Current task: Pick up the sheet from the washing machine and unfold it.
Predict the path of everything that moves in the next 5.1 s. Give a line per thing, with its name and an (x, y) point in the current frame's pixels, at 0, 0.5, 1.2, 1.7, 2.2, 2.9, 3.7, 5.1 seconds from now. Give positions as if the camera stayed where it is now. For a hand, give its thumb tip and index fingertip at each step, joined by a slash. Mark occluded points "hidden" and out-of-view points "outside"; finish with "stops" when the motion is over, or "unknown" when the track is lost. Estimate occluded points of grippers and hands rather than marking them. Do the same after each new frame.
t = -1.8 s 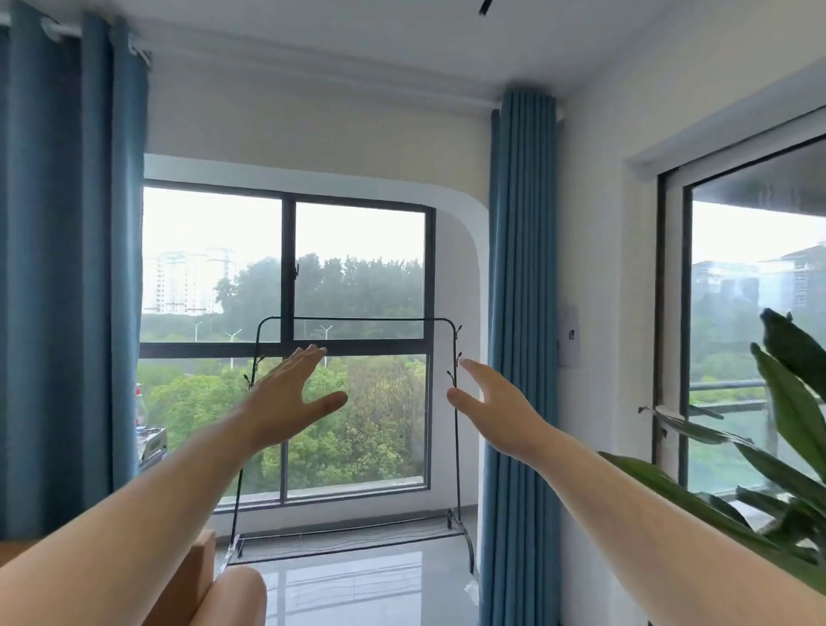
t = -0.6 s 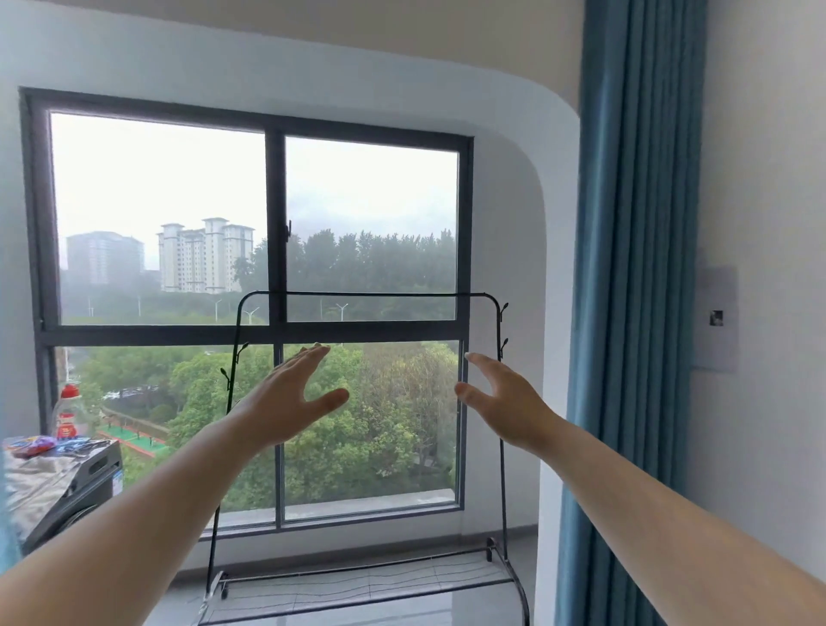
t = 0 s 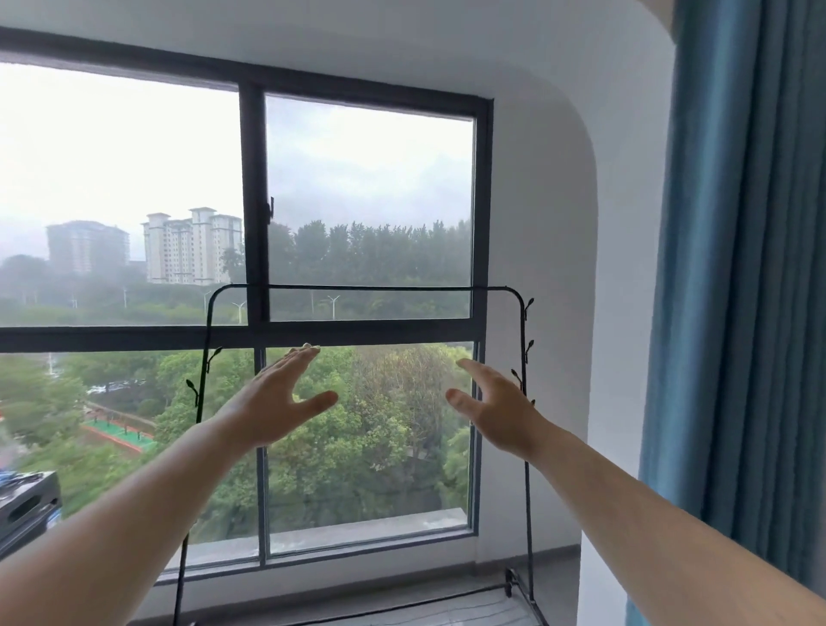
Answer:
left hand: (339, 398)/(318, 342) (349, 351)/(328, 319) (243, 338)/(227, 317) (175, 341)/(154, 325) (101, 350)/(62, 341) outside outside outside
right hand: (446, 388)/(459, 354) (410, 345)/(417, 326) (283, 337)/(289, 322) (204, 345)/(207, 330) (126, 351)/(123, 338) (27, 387)/(20, 376) outside outside

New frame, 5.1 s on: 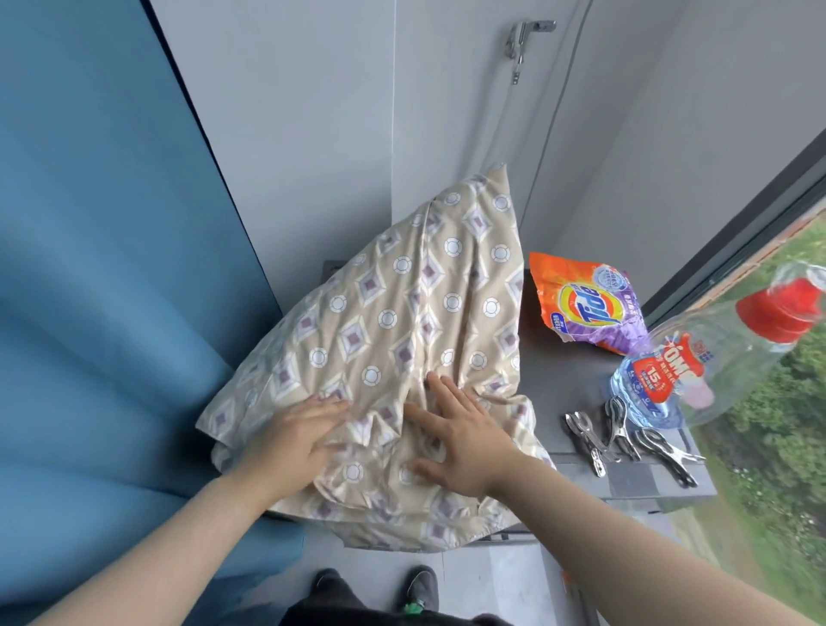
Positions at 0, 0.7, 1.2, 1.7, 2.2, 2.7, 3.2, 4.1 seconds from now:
beige patterned sheet: (394, 374) (396, 381) (392, 389) (392, 375) (383, 369) (404, 395) (399, 358) (405, 375)
left hand: (347, 437)/(353, 412) (292, 344)/(289, 377) (267, 355)/(263, 354) (279, 466)/(269, 444) (448, 515)/(479, 456) (450, 358)/(469, 372) (472, 462)/(462, 353) (458, 256)/(478, 236)
right hand: (406, 462)/(404, 396) (478, 406)/(486, 422) (521, 355)/(510, 361) (506, 506)/(475, 481) (554, 499)/(538, 453) (598, 431)/(577, 405) (613, 376)/(595, 357) (450, 427)/(539, 346)

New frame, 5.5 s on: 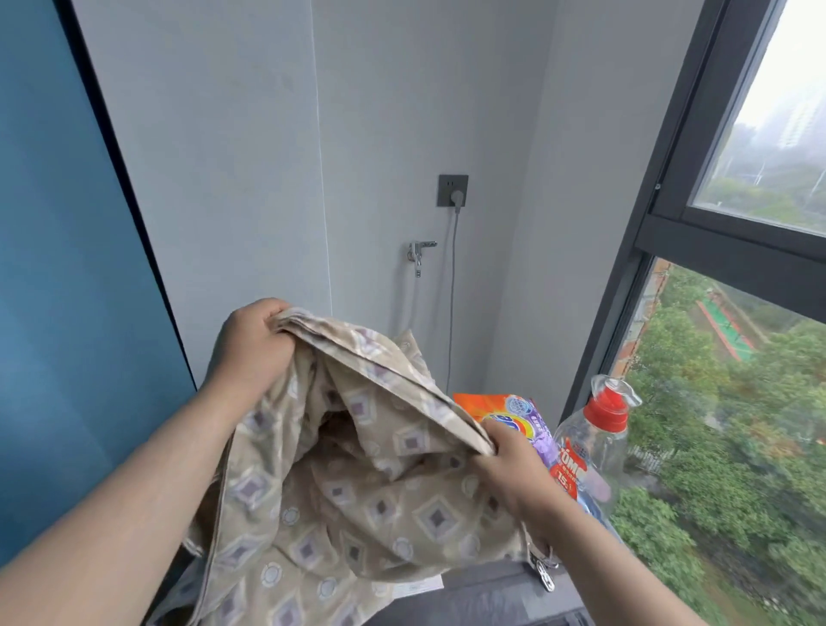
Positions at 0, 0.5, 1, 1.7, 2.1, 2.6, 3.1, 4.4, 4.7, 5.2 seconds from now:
beige patterned sheet: (355, 465) (365, 465) (370, 466) (378, 459) (386, 456) (407, 456) (403, 427) (392, 409) (389, 410) (356, 382)
left hand: (281, 337)/(300, 331) (345, 387)/(378, 375) (424, 395)/(415, 393) (380, 355)/(387, 336) (401, 357)/(404, 359) (462, 392)/(459, 390) (398, 335)/(409, 334) (353, 369)/(386, 338) (344, 344)/(372, 309) (299, 336)/(307, 346)
right hand: (476, 461)/(470, 455) (460, 418)/(445, 389) (463, 387)/(438, 360) (454, 432)/(455, 422) (460, 370)/(462, 378) (453, 333)/(464, 343) (459, 353)/(450, 345) (460, 305)/(476, 321) (470, 316)/(498, 325) (446, 250)/(461, 263)

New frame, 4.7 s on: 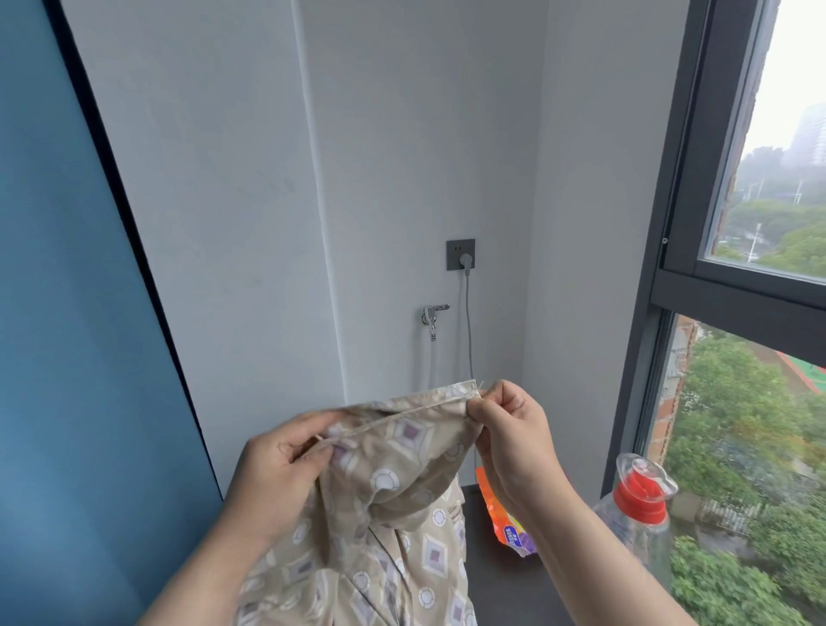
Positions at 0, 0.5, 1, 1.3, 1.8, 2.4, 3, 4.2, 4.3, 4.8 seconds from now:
beige patterned sheet: (377, 523) (349, 484) (312, 442) (307, 439) (258, 465) (257, 475) (295, 466) (361, 439) (365, 436) (349, 394)
left hand: (334, 445)/(354, 414) (296, 431)/(303, 443) (286, 423)/(287, 420) (256, 444)/(260, 458) (253, 365)/(252, 372) (213, 395)/(220, 379) (234, 433)/(222, 417) (395, 356)/(420, 347) (388, 347)/(388, 358) (314, 282)/(336, 270)
right hand: (465, 405)/(492, 418) (437, 335)/(450, 351) (450, 254)/(455, 267) (520, 188)/(521, 198) (300, 371)/(311, 365) (353, 436)/(364, 423) (504, 265)/(519, 303) (460, 237)/(463, 232) (461, 234)/(464, 227) (441, 222)/(422, 227)

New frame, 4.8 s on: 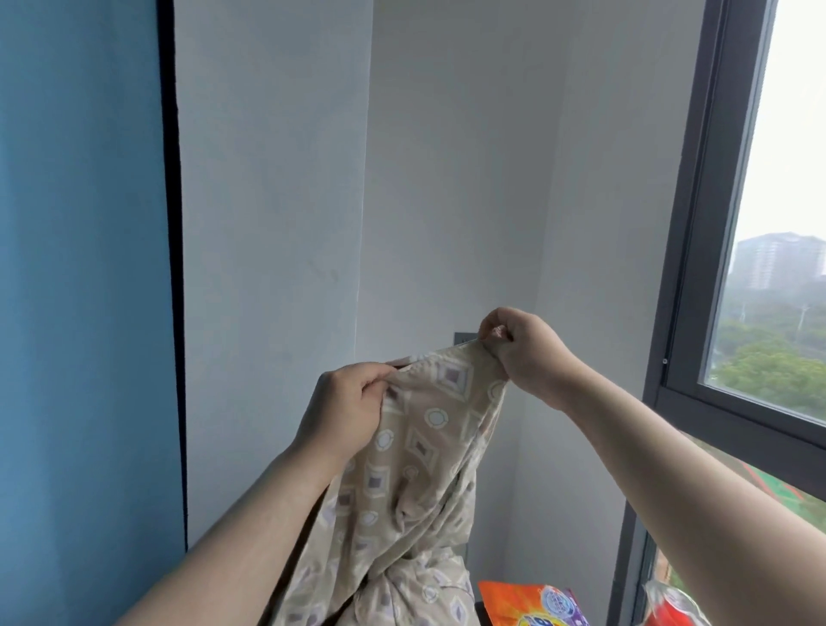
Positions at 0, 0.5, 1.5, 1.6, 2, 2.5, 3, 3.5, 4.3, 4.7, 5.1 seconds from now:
beige patterned sheet: (400, 497) (419, 499) (412, 559) (418, 558) (414, 575) (418, 593) (423, 557) (415, 529) (413, 570) (399, 592) (379, 616)
left hand: (376, 380)/(399, 370) (397, 453)/(397, 449) (394, 482)/(383, 483) (378, 509)/(364, 520) (287, 547)/(267, 580) (405, 472)/(384, 487) (250, 583)/(243, 597) (293, 439)/(289, 453) (416, 519)/(418, 517) (398, 555)/(436, 521) outside
right hand: (494, 336)/(478, 339) (502, 311)/(479, 303) (427, 457)/(450, 465) (439, 436)/(452, 447) (533, 434)/(546, 442) (419, 530)/(457, 527) (477, 446)/(485, 459) (496, 474)/(501, 480) (429, 513)/(423, 508) (426, 528)/(431, 504) (445, 541)/(433, 518)

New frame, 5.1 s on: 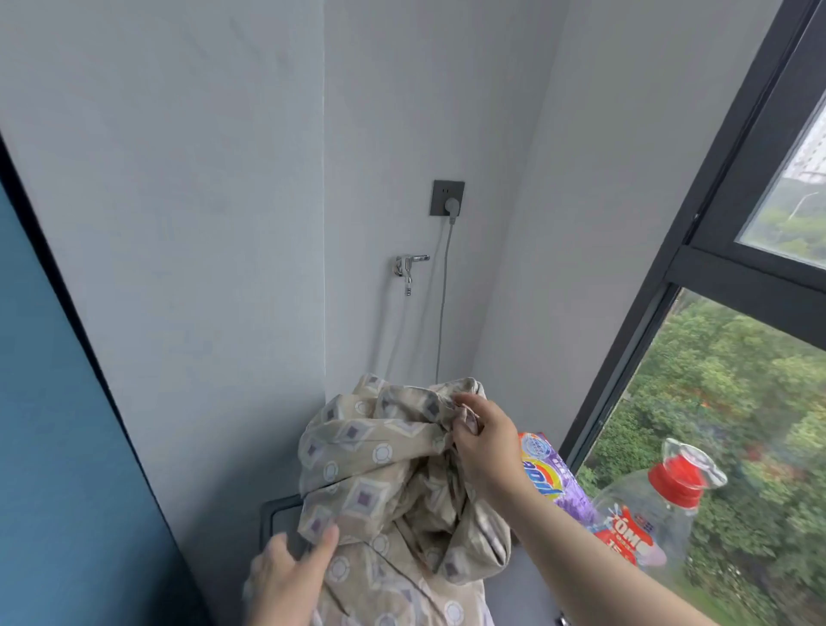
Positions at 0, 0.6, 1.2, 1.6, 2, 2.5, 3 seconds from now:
beige patterned sheet: (394, 503) (375, 514) (406, 499) outside hidden hidden hidden
left hand: (347, 524)/(303, 543) (359, 544)/(356, 528) (392, 524)/(396, 503) outside unknown
right hand: (460, 423)/(444, 400) (415, 463)/(397, 453) (479, 463)/(477, 465) outside unknown

